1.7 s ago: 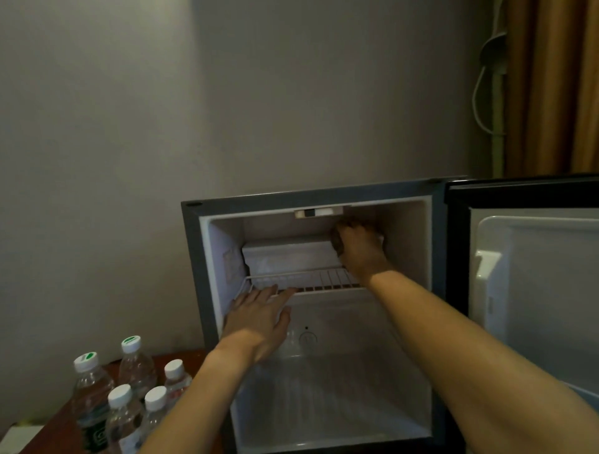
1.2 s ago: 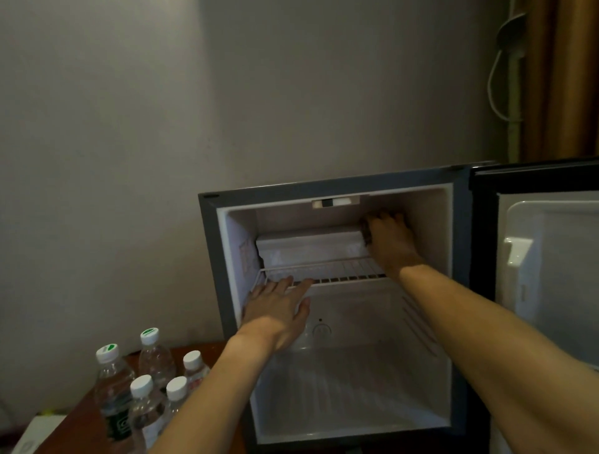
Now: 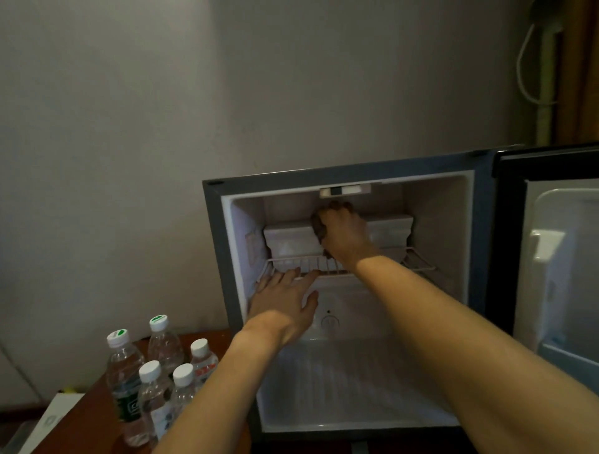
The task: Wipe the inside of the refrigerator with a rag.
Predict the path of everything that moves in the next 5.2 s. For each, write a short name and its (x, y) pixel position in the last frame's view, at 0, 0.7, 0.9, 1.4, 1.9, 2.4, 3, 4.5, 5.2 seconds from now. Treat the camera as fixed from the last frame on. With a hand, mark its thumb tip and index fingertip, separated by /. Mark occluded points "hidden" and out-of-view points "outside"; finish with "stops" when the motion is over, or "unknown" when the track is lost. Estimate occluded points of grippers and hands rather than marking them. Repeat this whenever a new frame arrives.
small gray patterned rag: (320, 225) (375, 220) (328, 223) (265, 232) (356, 222) (371, 220) (265, 229) (269, 231) (312, 225)
left hand: (317, 290)/(316, 265) (316, 289)/(317, 264) (316, 289)/(317, 266) (312, 287)/(308, 273) (316, 287)/(317, 264) (319, 291)/(317, 264) (316, 293)/(306, 271) (316, 295)/(307, 273) (317, 296)/(316, 264)
right hand: (325, 227)/(322, 221) (380, 220)/(380, 214) (335, 230)/(329, 221) (273, 235)/(268, 228) (364, 227)/(358, 223) (377, 224)/(375, 216) (271, 233)/(269, 226) (276, 236)/(275, 228) (324, 239)/(317, 228)

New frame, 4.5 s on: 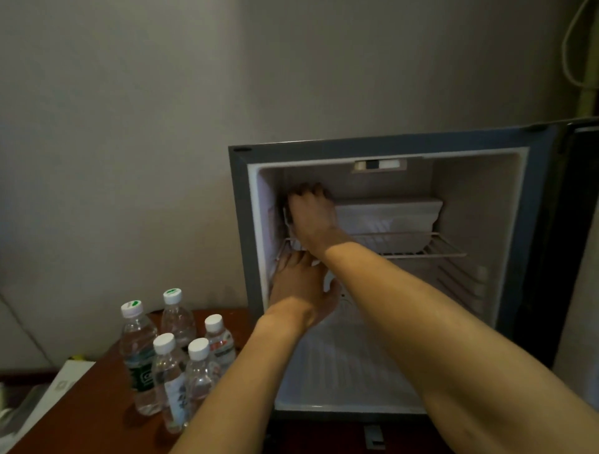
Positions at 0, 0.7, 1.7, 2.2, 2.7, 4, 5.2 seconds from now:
small gray patterned rag: (289, 208) (336, 203) (297, 206) (343, 205) (405, 201) (288, 184) (280, 186)
left hand: (339, 276)/(328, 253) (339, 277)/(339, 244) (337, 275)/(336, 250) (337, 273)/(339, 241) (333, 281)/(339, 247) (241, 243)/(255, 211) (242, 235)/(260, 213)
right hand: (296, 213)/(295, 206) (347, 219)/(340, 207) (309, 217)/(303, 204) (354, 219)/(348, 203) (415, 216)/(413, 193) (285, 184)/(274, 201) (276, 196)/(266, 195)

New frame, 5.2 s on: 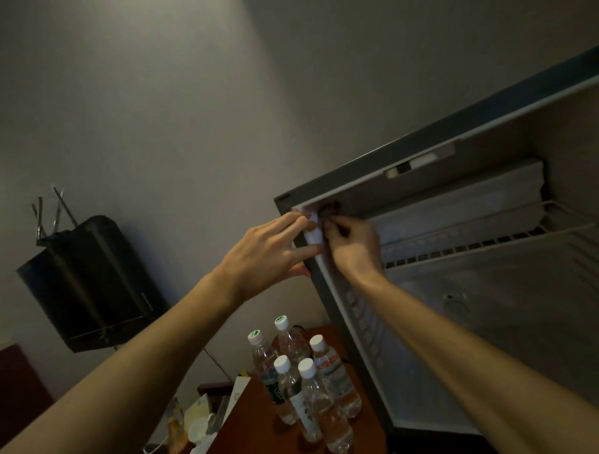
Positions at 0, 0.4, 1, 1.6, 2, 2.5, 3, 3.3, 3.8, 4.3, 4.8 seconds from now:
small gray patterned rag: (328, 213) (333, 226) (336, 221) (334, 231) (342, 222) (329, 237) (335, 207) (333, 222) (325, 229) (335, 207) (325, 234)
left hand: (306, 267)/(318, 242) (311, 270)/(320, 241) (309, 273)/(316, 244) (312, 275)/(316, 245) (310, 276)/(315, 246) (311, 276)/(315, 246) (308, 274)/(315, 245) (310, 279)/(315, 245) (310, 273)/(317, 243) stops
right hand: (329, 223)/(319, 226) (331, 238)/(322, 236) (337, 230)/(330, 229) (336, 242)/(331, 234) (342, 232)/(337, 228) (331, 252)/(323, 248) (338, 216)/(332, 216) (333, 234)/(328, 231) (328, 242)/(319, 237) (336, 215)/(330, 214) (327, 249)/(317, 245)

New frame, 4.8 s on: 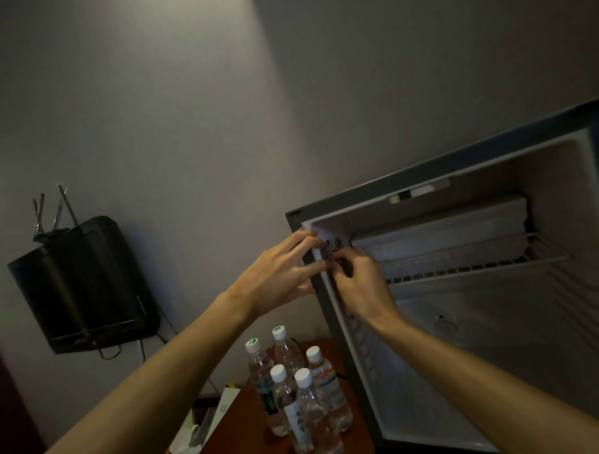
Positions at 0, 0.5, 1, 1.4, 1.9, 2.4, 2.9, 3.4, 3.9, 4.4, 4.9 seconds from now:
small gray patterned rag: (330, 249) (342, 226) (336, 244) (334, 246) (341, 226) (329, 242) (337, 227) (333, 259) (349, 250) (338, 271) (344, 285)
left hand: (317, 287)/(329, 260) (311, 279)/(323, 261) (313, 285)/(324, 259) (316, 286)/(322, 260) (320, 289)/(322, 265) (312, 283)/(324, 262) (323, 286)/(325, 267) (322, 285)/(326, 255) (330, 288)/(324, 266) (326, 287)/(327, 265) (318, 307)/(329, 279)
right hand: (332, 263)/(323, 259) (345, 231)/(338, 231) (336, 255)/(329, 250) (337, 256)/(329, 252) (342, 235)/(336, 237) (331, 254)/(322, 249) (340, 228)/(333, 228) (333, 269)/(325, 263) (354, 250)/(350, 249) (336, 283)/(329, 281) (342, 298)/(336, 295)

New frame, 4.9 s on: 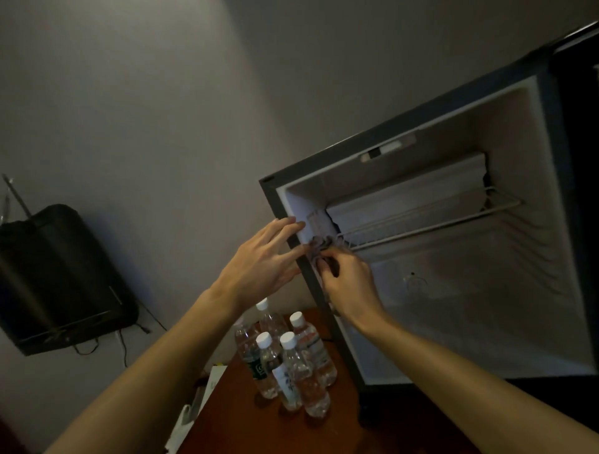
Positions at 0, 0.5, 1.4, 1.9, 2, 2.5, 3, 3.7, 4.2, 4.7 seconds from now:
small gray patterned rag: (321, 247) (328, 251) (346, 266) (340, 278) (340, 278) (348, 265) (339, 276) (342, 266) (337, 274) (345, 266)
left hand: (298, 270)/(306, 242) (299, 277)/(306, 248) (313, 289)/(321, 273) (311, 292)/(323, 270) (310, 290)/(325, 269) (323, 296)/(325, 271) (311, 286)/(319, 265) (323, 286)/(319, 268) (318, 290)/(318, 265) (325, 284)/(316, 268)
right hand: (320, 259)/(314, 257) (322, 264)/(315, 262) (349, 277)/(343, 274) (344, 292)/(338, 291) (345, 291)/(337, 290) (350, 263)/(343, 257) (342, 287)/(332, 284) (346, 270)/(338, 267) (343, 284)/(334, 277) (349, 264)/(341, 261)

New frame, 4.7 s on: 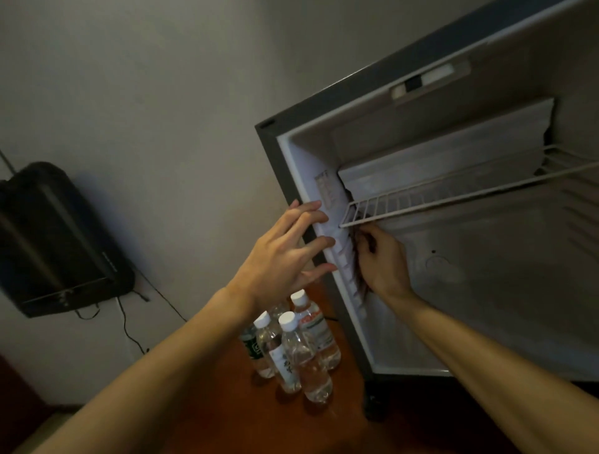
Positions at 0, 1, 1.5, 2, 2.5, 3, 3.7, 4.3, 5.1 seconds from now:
small gray patterned rag: (358, 240) (360, 241) (348, 258) (361, 241) (349, 258) (363, 240) (353, 258) (360, 247) (363, 248)
left hand: (335, 261)/(324, 240) (332, 260)/(325, 241) (329, 264)/(329, 240) (334, 260)/(331, 242) (334, 264)/(328, 242) (337, 262)/(330, 244) (340, 265)/(336, 243) (339, 264)/(333, 246) (345, 265)/(337, 253)
right hand: (363, 237)/(353, 233) (364, 237)/(354, 231) (355, 262)/(346, 253) (365, 235)/(355, 228) (356, 262)/(348, 256) (366, 233)/(358, 227) (355, 264)/(347, 257) (364, 242)/(355, 236) (369, 253)/(359, 249)

